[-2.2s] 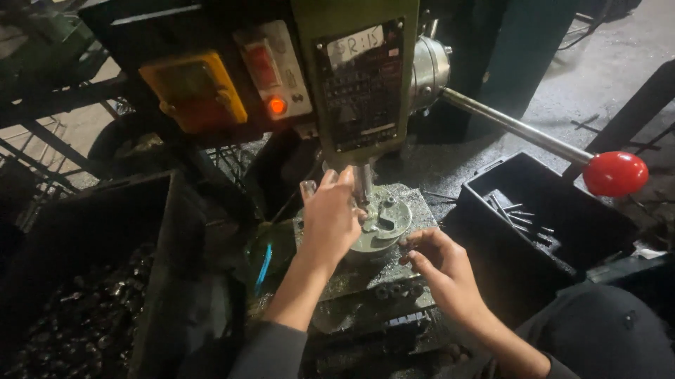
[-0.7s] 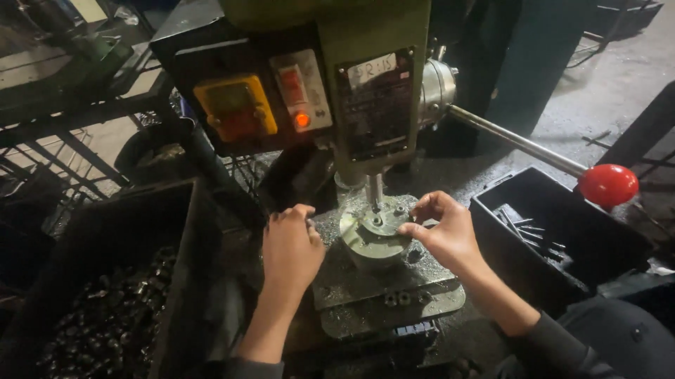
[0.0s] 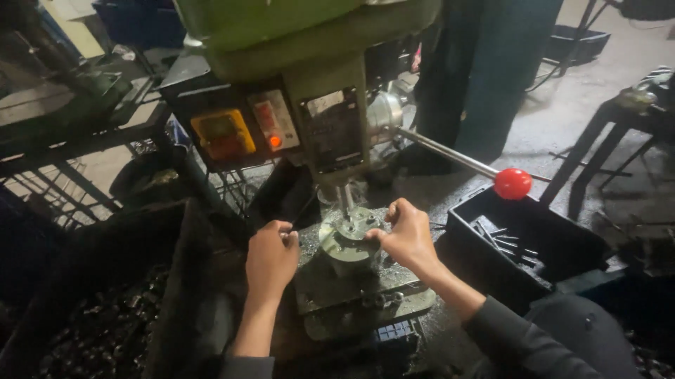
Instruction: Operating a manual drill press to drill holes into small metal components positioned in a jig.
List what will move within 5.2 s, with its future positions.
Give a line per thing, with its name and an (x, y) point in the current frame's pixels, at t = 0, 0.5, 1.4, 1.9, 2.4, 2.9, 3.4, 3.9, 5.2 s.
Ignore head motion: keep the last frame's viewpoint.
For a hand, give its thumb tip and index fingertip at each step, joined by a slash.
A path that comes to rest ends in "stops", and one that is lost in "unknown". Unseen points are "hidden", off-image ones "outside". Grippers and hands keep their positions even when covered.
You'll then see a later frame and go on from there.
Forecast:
drill press feed handle with red knob: (451, 155) (451, 155) (427, 127) (422, 148) (411, 162) (392, 161) stops
left hand: (292, 233)/(289, 228) (288, 236)/(288, 232) (297, 242)/(294, 239) (313, 248)/(306, 241) (315, 247)/(308, 240) (166, 271)/(158, 269) (142, 322)/(158, 297) (145, 309)/(155, 309) (152, 266)/(148, 251)
right hand: (365, 237)/(390, 221) (471, 36)/(468, 18) (507, 175)/(491, 148) (480, 206)/(478, 196) (464, 228)/(455, 191) (413, 253)/(410, 237) (419, 255)/(417, 240) (420, 262)/(415, 249) (417, 265)/(411, 257)

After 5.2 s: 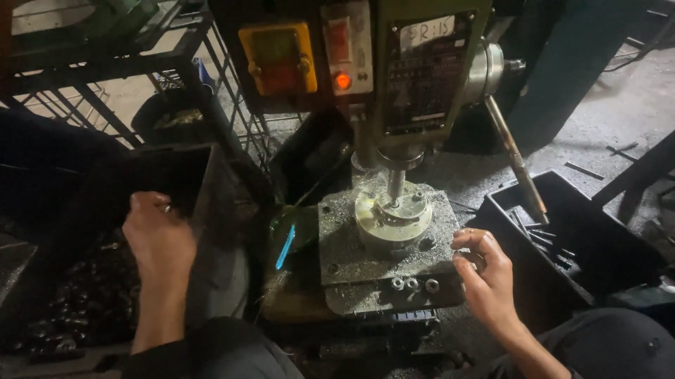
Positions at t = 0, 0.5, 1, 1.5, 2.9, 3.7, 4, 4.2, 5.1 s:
left hand: (171, 216)/(167, 199) (176, 228)/(190, 234) (182, 218)/(196, 219) (218, 203)/(235, 178) (307, 220)/(312, 198) (346, 219)/(367, 195) (358, 209)/(377, 201) (361, 211)/(376, 205) (392, 214)/(387, 197)
right hand: (459, 258)/(454, 248) (452, 263)/(446, 254) (430, 254)/(427, 222) (448, 236)/(478, 208) (336, 289)/(360, 231) (462, 243)/(469, 226) (463, 238)/(475, 230) (432, 257)/(429, 249) (410, 278)/(423, 256)

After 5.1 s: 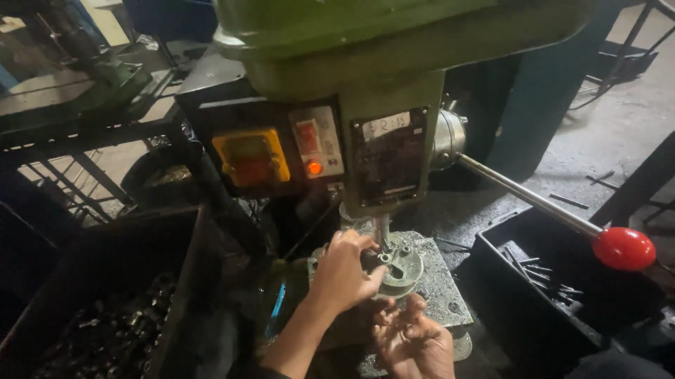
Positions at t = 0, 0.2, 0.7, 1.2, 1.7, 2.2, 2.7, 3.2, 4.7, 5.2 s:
small metal eye component: (383, 258) (384, 257) (330, 260) (495, 350) hidden hidden hidden hidden hidden hidden
small metal eye component: hidden hidden hidden hidden hidden hidden hidden (355, 281) (381, 257) (380, 258)
left hand: (384, 268)/(378, 250) (387, 264)/(377, 253) (354, 270)/(346, 259) (496, 355)/(499, 346) outside (331, 337)/(367, 308) (325, 324)/(359, 286) (351, 296)/(361, 266) (370, 265)/(368, 214) (378, 266)/(378, 224)
right hand: (409, 336)/(420, 311) (415, 329)/(424, 311) (418, 337)/(410, 269) (465, 304)/(463, 299) (482, 297)/(478, 287) (448, 320)/(443, 290) (408, 270)/(404, 239) (402, 276)/(395, 243) (440, 286)/(443, 280) (435, 291)/(437, 283)

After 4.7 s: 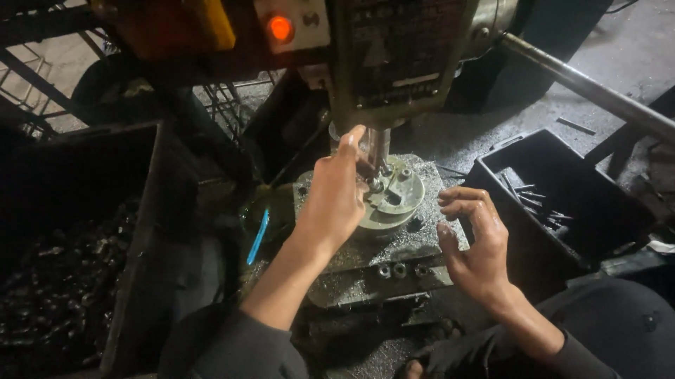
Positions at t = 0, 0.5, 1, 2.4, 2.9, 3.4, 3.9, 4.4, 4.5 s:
left hand: (361, 194)/(361, 133) (370, 196)/(372, 145) (365, 178)/(376, 154) (376, 193)/(364, 123) (317, 175)/(281, 80) (326, 175)/(294, 80) (330, 179)/(305, 86) (324, 180)/(304, 91) (324, 180)/(304, 91)
right hand: (439, 218)/(443, 211) (432, 223)/(436, 214) (431, 227)/(432, 220) (418, 278)/(413, 251) (391, 218)/(389, 181) (392, 226)/(392, 183) (392, 238)/(385, 186) (372, 229)/(385, 194) (376, 218)/(386, 193)

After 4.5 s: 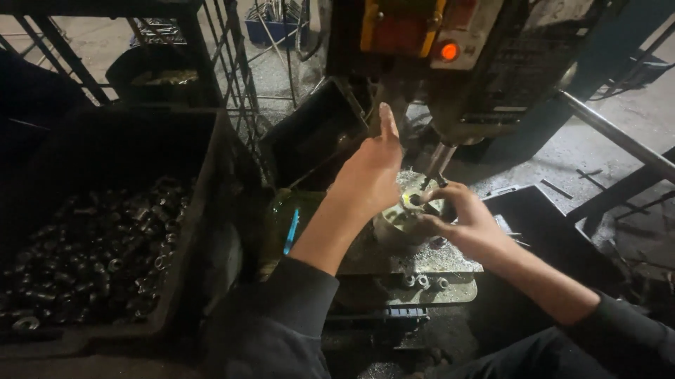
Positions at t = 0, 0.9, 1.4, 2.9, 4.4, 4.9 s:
blue toothbrush: (291, 230) (291, 230) (291, 230) (291, 230) (291, 230) (305, 215)
left hand: (383, 186)/(383, 109) (389, 195)/(383, 113) (416, 193)/(399, 120) (386, 204)/(409, 164) (394, 182)/(404, 156) (322, 223)/(284, 209)
right hand: (415, 229)/(421, 210) (411, 228)/(419, 208) (466, 208)/(471, 199) (466, 254)/(467, 246) (426, 212)/(451, 189) (492, 191)/(476, 193)

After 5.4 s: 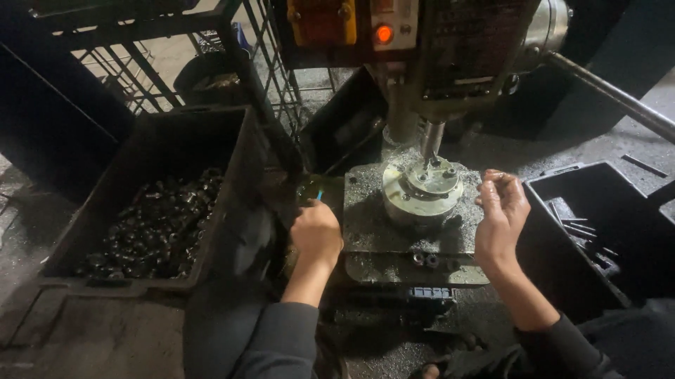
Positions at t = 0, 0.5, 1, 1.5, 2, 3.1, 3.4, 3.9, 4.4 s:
blue toothbrush: (317, 200) (308, 179) (311, 199) (385, 194) (408, 205) (325, 197) (323, 206) stops
drill press feed handle with red knob: (612, 95) (612, 95) (612, 95) hidden hidden (588, 110) (568, 118) stops
left hand: (323, 232)/(308, 205) (313, 217)/(300, 190) (312, 239)/(302, 203) (377, 215)/(380, 197) (396, 236)/(401, 201) (320, 231)/(307, 196) (303, 213)/(288, 191) (322, 178)/(324, 176) (314, 170)/(317, 180)
right hand: (489, 181)/(485, 183) (499, 180)/(498, 175) (604, 143)/(600, 119) unknown

